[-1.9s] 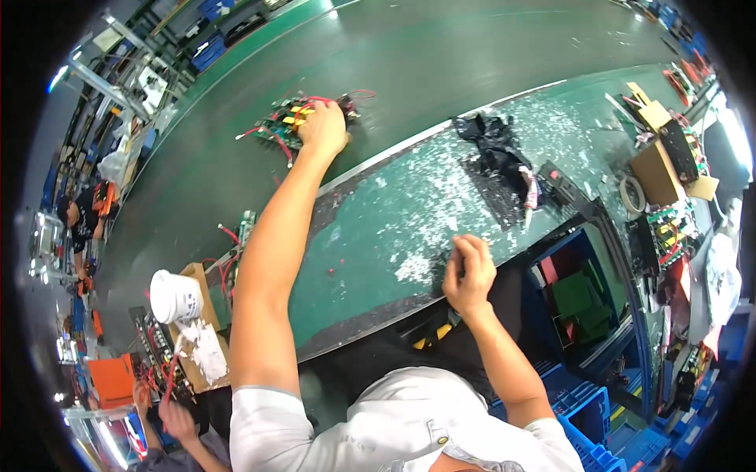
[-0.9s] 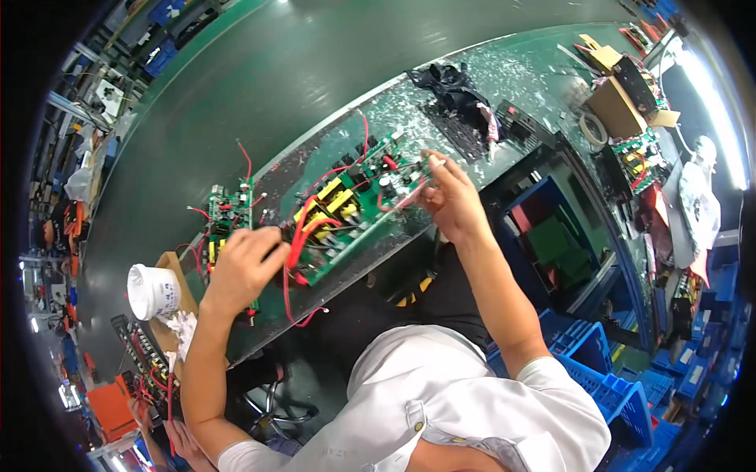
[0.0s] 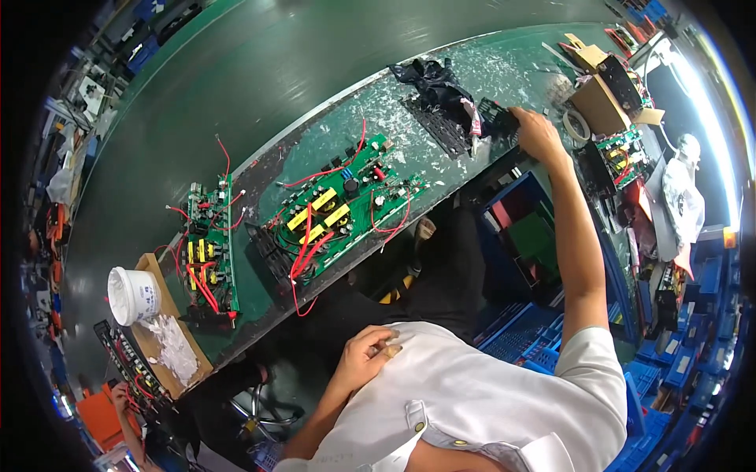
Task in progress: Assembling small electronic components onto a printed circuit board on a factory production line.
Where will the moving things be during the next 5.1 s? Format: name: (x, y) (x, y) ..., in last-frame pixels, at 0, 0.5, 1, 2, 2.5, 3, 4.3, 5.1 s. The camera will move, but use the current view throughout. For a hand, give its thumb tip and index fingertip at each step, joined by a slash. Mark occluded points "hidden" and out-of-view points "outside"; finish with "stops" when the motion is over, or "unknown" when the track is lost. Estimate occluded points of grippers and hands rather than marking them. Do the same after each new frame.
black vented end panel with socket: (497, 119) (474, 131) (449, 128) (401, 123) (406, 130) (402, 130) (395, 122) (392, 127)
left hand: (394, 349)/(390, 333) (297, 262)/(290, 242) (361, 141)/(349, 115) (378, 133)/(380, 122) (379, 138)/(381, 131) (298, 140)/(277, 140) (374, 158)/(374, 148) (377, 154)/(376, 149)
right hand: (526, 128)/(511, 109) (485, 149)/(477, 130) (449, 149)/(452, 117) (395, 129)/(395, 106) (395, 139)/(405, 105) (394, 145)/(403, 110) (385, 134)/(385, 118) (379, 136)/(385, 114)

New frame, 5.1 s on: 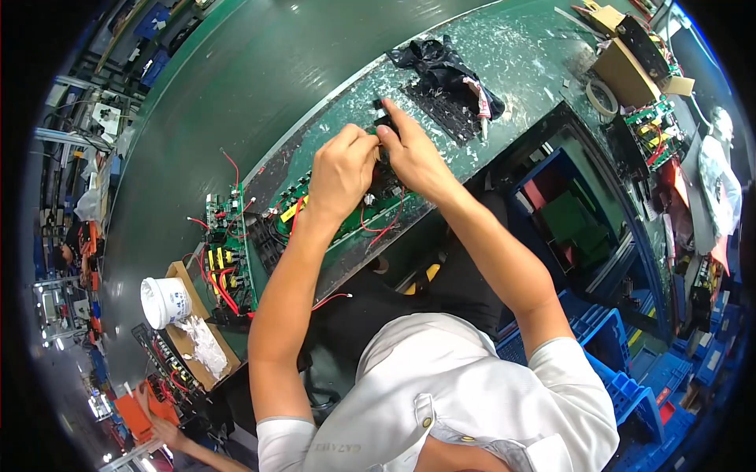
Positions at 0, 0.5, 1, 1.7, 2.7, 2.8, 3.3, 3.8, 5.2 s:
black vented end panel with socket: (384, 120) (387, 126) (387, 126) (387, 126) (387, 126) (387, 126) (385, 120) (372, 144) (366, 142)
left hand: (377, 149)/(375, 144) (359, 188)/(371, 172) (344, 183)/(345, 181) (404, 175)/(406, 145) (392, 181)/(390, 165) (381, 173)/(381, 164) (362, 154)/(361, 146) (363, 153)/(360, 143) (363, 163)/(361, 147)
right hand: (379, 129)/(386, 104) (401, 236)/(385, 225) (401, 231)/(401, 224) (414, 159)/(409, 153) (399, 167)/(402, 171) (407, 133)/(411, 123) (392, 128)/(386, 101) (394, 156)/(380, 128) (369, 148)/(374, 142)

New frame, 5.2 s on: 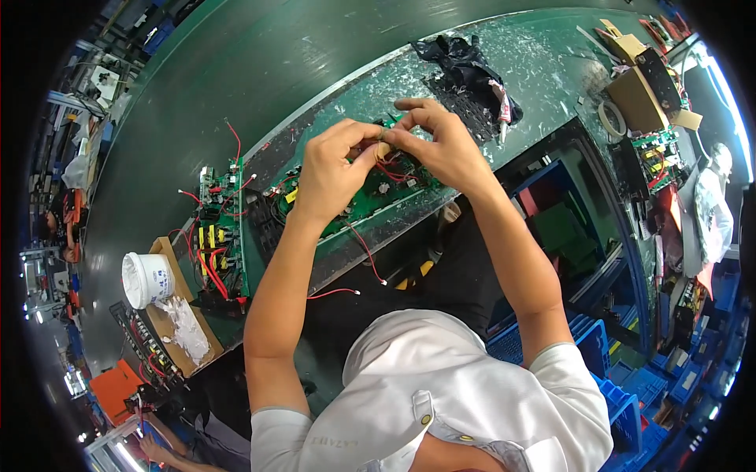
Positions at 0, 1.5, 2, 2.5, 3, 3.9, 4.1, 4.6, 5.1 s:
black vented end panel with socket: (399, 127) (403, 134) (403, 136) (407, 136) (422, 134) (417, 131) (405, 138) stops
left hand: (380, 150)/(380, 134) (383, 139)/(381, 127) (390, 138)/(389, 129) (387, 137)/(386, 125) (360, 149)/(353, 121) (357, 174)/(354, 155) (343, 173)/(339, 154) (346, 331)/(349, 304) (398, 318)/(401, 306)
right hand: (389, 136)/(393, 131) (406, 147)/(397, 112) (412, 151)/(405, 113) (410, 149)/(406, 111) (418, 142)/(413, 109) (417, 141)/(410, 108) (422, 163)/(421, 142) (440, 184)/(438, 185) (376, 277)/(381, 269)

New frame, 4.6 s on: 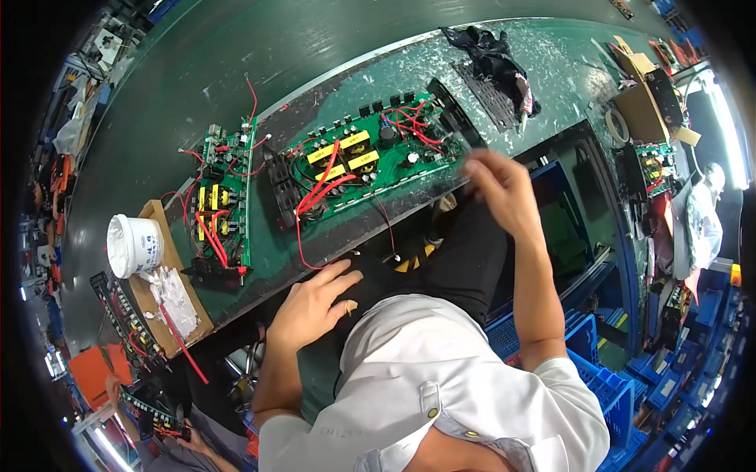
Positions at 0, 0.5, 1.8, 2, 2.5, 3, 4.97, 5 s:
left hand: (354, 308)/(359, 278) (403, 298)/(406, 286) (393, 220)/(381, 202) (403, 211)/(394, 193) (415, 212)/(408, 204) (416, 212)/(407, 199) (417, 224)/(426, 185) (422, 231)/(435, 190)
right hand: (467, 161)/(463, 163) (389, 251)/(393, 244) (421, 187)/(423, 177) (416, 198)/(420, 187) (425, 207)/(422, 209) (423, 204)/(423, 203) (432, 198)/(431, 194) (436, 192)/(436, 191)

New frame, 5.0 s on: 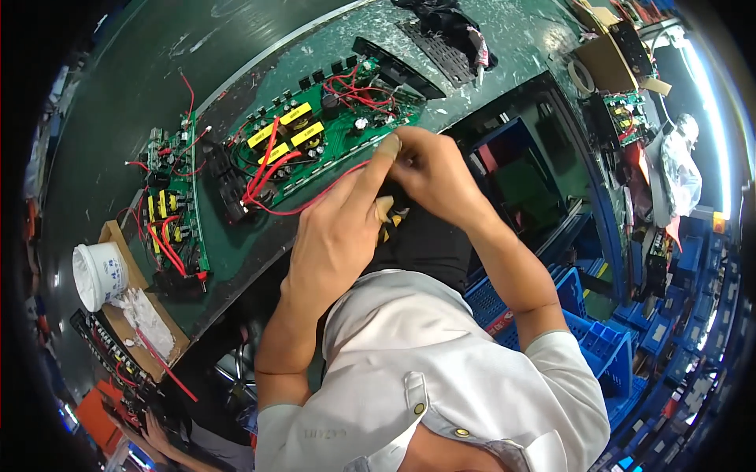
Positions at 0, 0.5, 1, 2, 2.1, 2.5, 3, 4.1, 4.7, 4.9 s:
glue tube with black rag: (450, 24) (450, 24) (450, 24) (450, 24) (450, 24) (450, 24) (489, 29) (461, 129) stops
left hand: (379, 202)/(387, 155) (383, 183)/(356, 154) (364, 192)/(355, 165) (377, 267)/(377, 251) (371, 274)/(368, 260) (366, 274)/(367, 263) (381, 261)/(382, 244) (368, 120)/(376, 111) stops
right hand: (390, 159)/(389, 158) (382, 156)/(377, 164) (377, 175)/(380, 171) (400, 120)/(410, 118) (398, 120)/(408, 118) (400, 119)/(415, 115) (501, 38)/(493, 39) (428, 149)/(427, 134) stops

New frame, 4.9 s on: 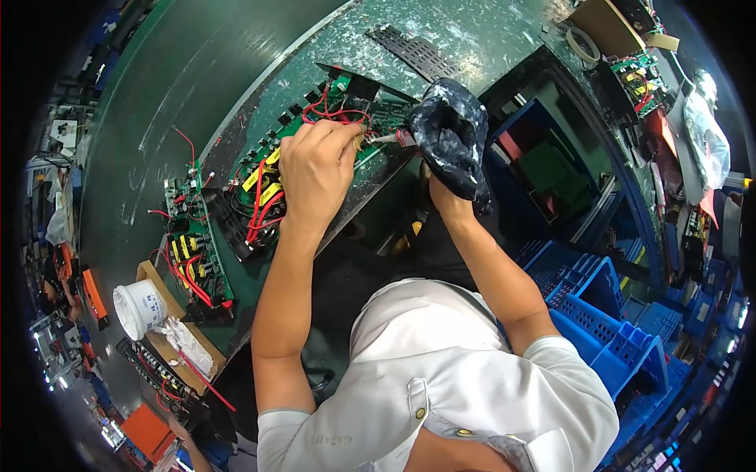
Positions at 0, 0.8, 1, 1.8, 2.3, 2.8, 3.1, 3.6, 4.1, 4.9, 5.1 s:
glue tube with black rag: (450, 135) outside (446, 14) (423, 11) stops
flat black slotted plate: (413, 54) (413, 54) (413, 54) (325, 11) (288, 108) (283, 117) (280, 117) (283, 125) (271, 132) (273, 143) (221, 115)
left hand: (354, 142)/(358, 131) (260, 280)/(260, 272) (369, 316)/(372, 298) (328, 183)/(298, 146) (318, 169)/(287, 140) (318, 169)/(287, 143) (316, 170)/(287, 142) (316, 170)/(287, 142) (317, 170)/(289, 143) (316, 168)/(291, 145) (301, 181)/(277, 154)
right hand: (432, 155)/(427, 137) outside/(500, 2) (480, 24)/(480, 21) (335, 9)/outside (299, 92)/(282, 91) (307, 94)/(286, 101) (304, 95)/(281, 104) (309, 99)/(289, 105) (304, 108)/(282, 117) (298, 123)/(271, 129) (269, 105)/(244, 100)

